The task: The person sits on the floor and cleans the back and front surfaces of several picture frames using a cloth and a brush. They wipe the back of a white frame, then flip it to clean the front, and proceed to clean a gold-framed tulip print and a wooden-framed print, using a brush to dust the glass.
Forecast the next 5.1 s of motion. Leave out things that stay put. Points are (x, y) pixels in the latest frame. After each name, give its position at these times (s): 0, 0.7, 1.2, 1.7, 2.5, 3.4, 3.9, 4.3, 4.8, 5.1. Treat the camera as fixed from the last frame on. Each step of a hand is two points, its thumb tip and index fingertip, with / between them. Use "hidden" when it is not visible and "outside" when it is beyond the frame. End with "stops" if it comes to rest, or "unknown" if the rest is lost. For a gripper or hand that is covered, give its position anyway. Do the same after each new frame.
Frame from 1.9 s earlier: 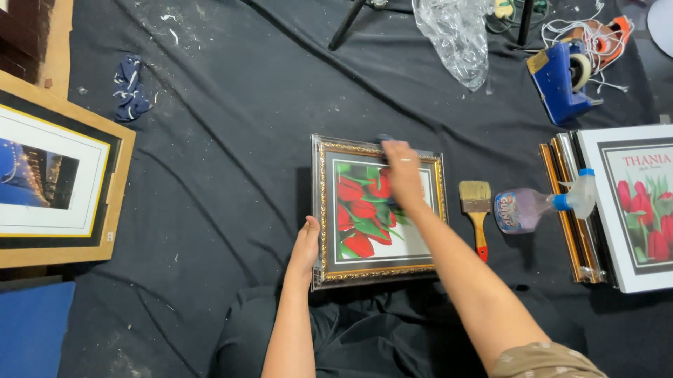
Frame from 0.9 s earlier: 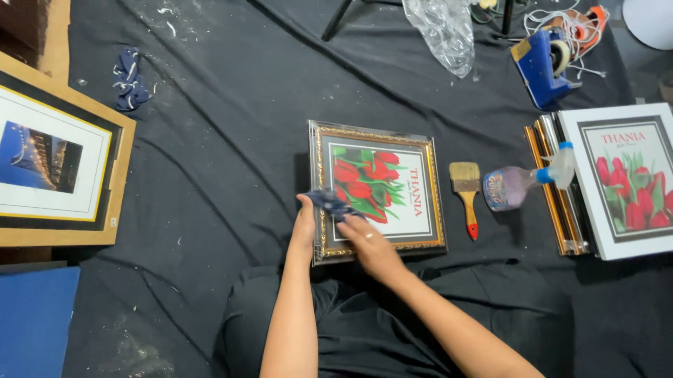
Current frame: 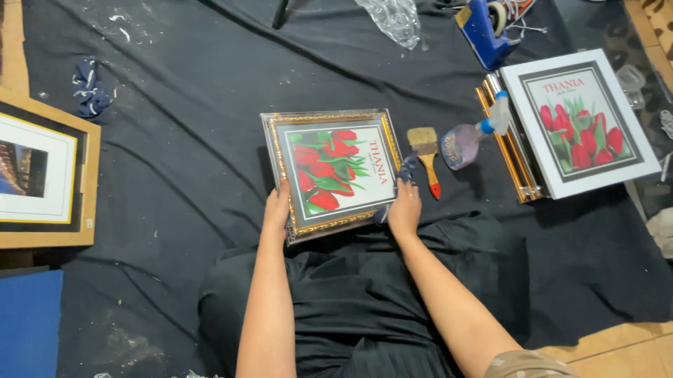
gold-framed tulip print: (336, 173) (345, 181) (342, 186) (341, 181) (340, 177) (341, 172) (345, 172) (349, 174) (362, 166) (363, 162)
navy cleaning cloth: (404, 176) (398, 227) (417, 173) (395, 174) (298, 173) (363, 103) (280, 172) (375, 156) (363, 171) (363, 171)
left hand: (287, 175)/(290, 182) (312, 184)/(298, 179) (305, 194)/(293, 190) (303, 190)/(294, 188) (284, 182)/(287, 184) (282, 178)/(286, 182) (271, 181)/(286, 188) (292, 179)/(295, 180) (287, 168)/(293, 175) (291, 169)/(285, 171)
right hand: (400, 197)/(399, 178) (412, 184)/(403, 192) (416, 173)/(411, 168) (409, 161)/(406, 159) (294, 209)/(286, 189) (377, 119)/(370, 115) (305, 196)/(287, 181) (374, 183)/(368, 168) (431, 156)/(427, 156) (431, 160)/(419, 153)

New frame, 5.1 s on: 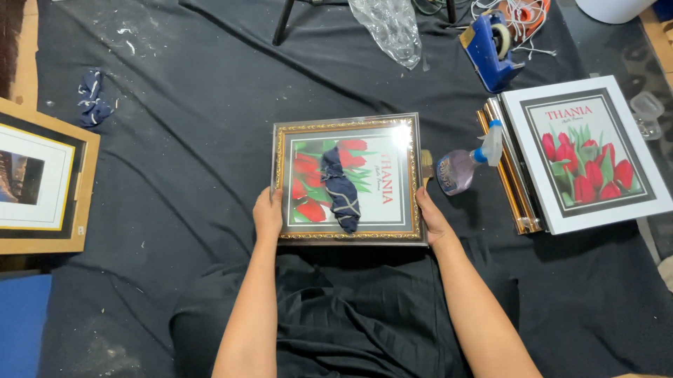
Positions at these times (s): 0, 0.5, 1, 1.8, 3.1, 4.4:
navy cleaning cloth: (341, 190) (339, 192) (259, 187) (325, 192) (272, 195) (327, 103)
left hand: (277, 185)/(274, 186) (326, 193)/(312, 182) (271, 201)/(254, 191) (321, 230)/(326, 208) (291, 227)/(284, 204) (313, 115)/(312, 98)
right hand: (417, 184)/(407, 176) (413, 179)/(402, 171) (409, 177)/(400, 169) (406, 176)/(400, 165) (403, 170)/(398, 161) (404, 170)/(398, 163)

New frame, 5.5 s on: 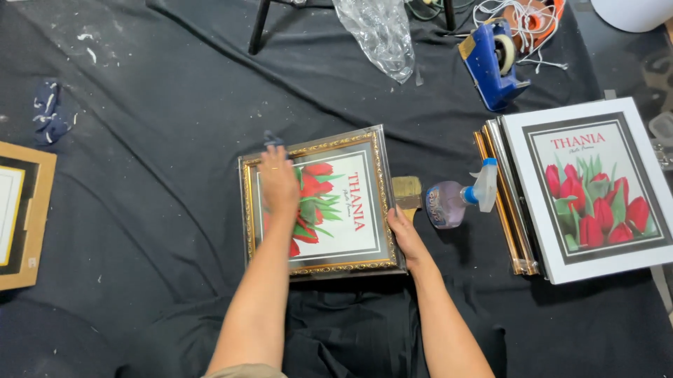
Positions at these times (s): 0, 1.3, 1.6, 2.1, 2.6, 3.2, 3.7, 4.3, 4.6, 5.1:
navy cleaning cloth: (273, 142) (389, 219) (381, 156) (371, 225) (318, 151) (314, 185) (271, 220) (246, 199) (255, 234) (324, 142)
left hand: (287, 161)/(280, 145) (404, 253)/(402, 225) (394, 170)/(385, 146) (373, 255)/(368, 225) (343, 182)/(328, 152) (329, 200)/(316, 177) (290, 245)/(276, 222) (266, 220)/(248, 203) (282, 247)/(261, 233) (353, 154)/(345, 132)
right hand: (384, 206)/(380, 193) (415, 193)/(377, 191) (407, 198)/(371, 195) (411, 195)/(385, 214) (414, 190)/(394, 223) (409, 197)/(377, 198) (408, 197)/(374, 195) (387, 197)/(369, 198) stops

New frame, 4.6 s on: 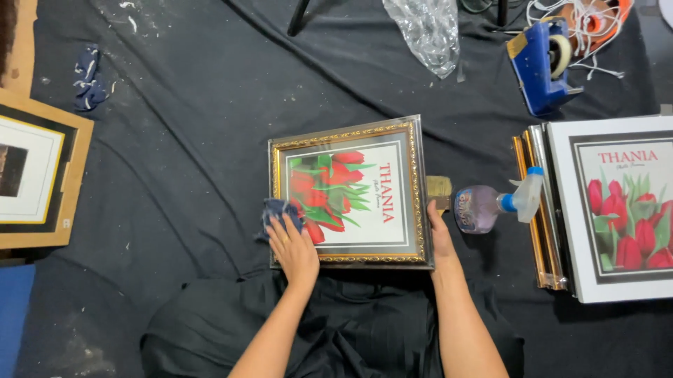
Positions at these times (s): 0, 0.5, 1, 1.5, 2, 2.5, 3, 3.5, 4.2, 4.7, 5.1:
navy cleaning cloth: (279, 216) (355, 131) (337, 128) (393, 199) (391, 192) (275, 223) (380, 239) (360, 234) (268, 213) (372, 197) (300, 164)
left hand: (304, 233)/(284, 216) (383, 146)/(378, 122) (359, 136)/(353, 120) (373, 226)/(387, 208) (404, 224)/(406, 207) (294, 231)/(281, 221) (366, 269)/(377, 251) (382, 266)/(381, 245) (297, 218)/(288, 207) (385, 224)/(385, 210) (307, 186)/(305, 174)
right hand: (419, 198)/(401, 197) (421, 196)/(402, 194) (421, 197)/(403, 192) (420, 198)/(402, 194) (422, 201)/(401, 203) (423, 205)/(399, 208) (429, 206)/(394, 219) (425, 211)/(399, 213) (429, 212)/(405, 216) (423, 205)/(404, 208) (418, 204)/(401, 206)

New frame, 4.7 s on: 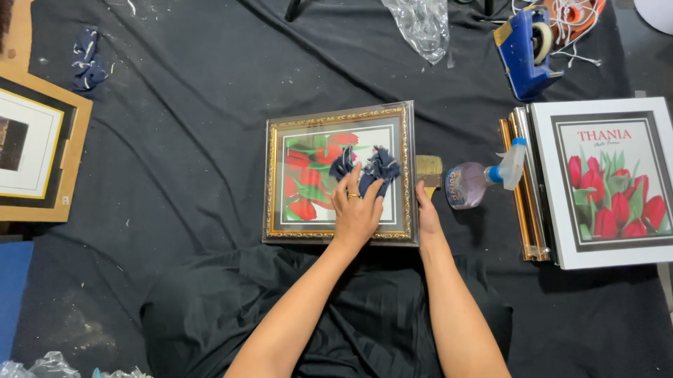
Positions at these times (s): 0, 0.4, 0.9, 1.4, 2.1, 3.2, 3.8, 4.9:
gold-framed tulip print: (341, 176) (340, 171) (337, 168) (339, 177) (278, 165) (318, 182) (314, 190) (340, 215)
navy cleaning cloth: (367, 170) (296, 145) (402, 120) (378, 175) (305, 176) (256, 241) (253, 242) hidden
left hand: (379, 196)/(380, 182) (303, 166)/(301, 155) (398, 143)/(401, 122) (379, 205)/(385, 184) (310, 211)/(305, 190) (238, 209)/(238, 212) (232, 210)/(238, 211) (265, 215)/(270, 200)
right hand: (416, 176)/(398, 181) (411, 173)/(395, 177) (412, 172)/(395, 175) (409, 182)/(392, 181) (369, 210)/(347, 209) (397, 207)/(393, 210) (345, 238)/(329, 217) (431, 239)/(415, 203)

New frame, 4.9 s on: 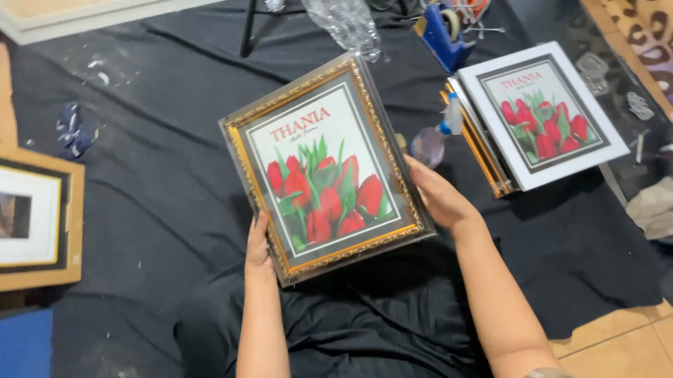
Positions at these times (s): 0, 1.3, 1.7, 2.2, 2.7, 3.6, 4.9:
gold-framed tulip print: (326, 173) (548, 113) (548, 112) (541, 118) (523, 116) stops
navy cleaning cloth: hidden (500, 144) (498, 147) (416, 184) (337, 174) (248, 192) (295, 200)
wooden-framed bridge print: (27, 218) (27, 218) (27, 218) (27, 218) (27, 218) outside (185, 166)
left hand: (265, 212)/(266, 201) (518, 131)/(497, 140) (513, 133)/(490, 141) (429, 191)/(412, 183) (346, 184)/(345, 185) outside (72, 214)/(87, 212)
right hand: (400, 167)/(384, 153) (581, 156)/(584, 164) (578, 150)/(589, 159) (571, 169)/(576, 179) (342, 178)/(339, 171) (251, 176)/(246, 172) (270, 176)/(277, 174)

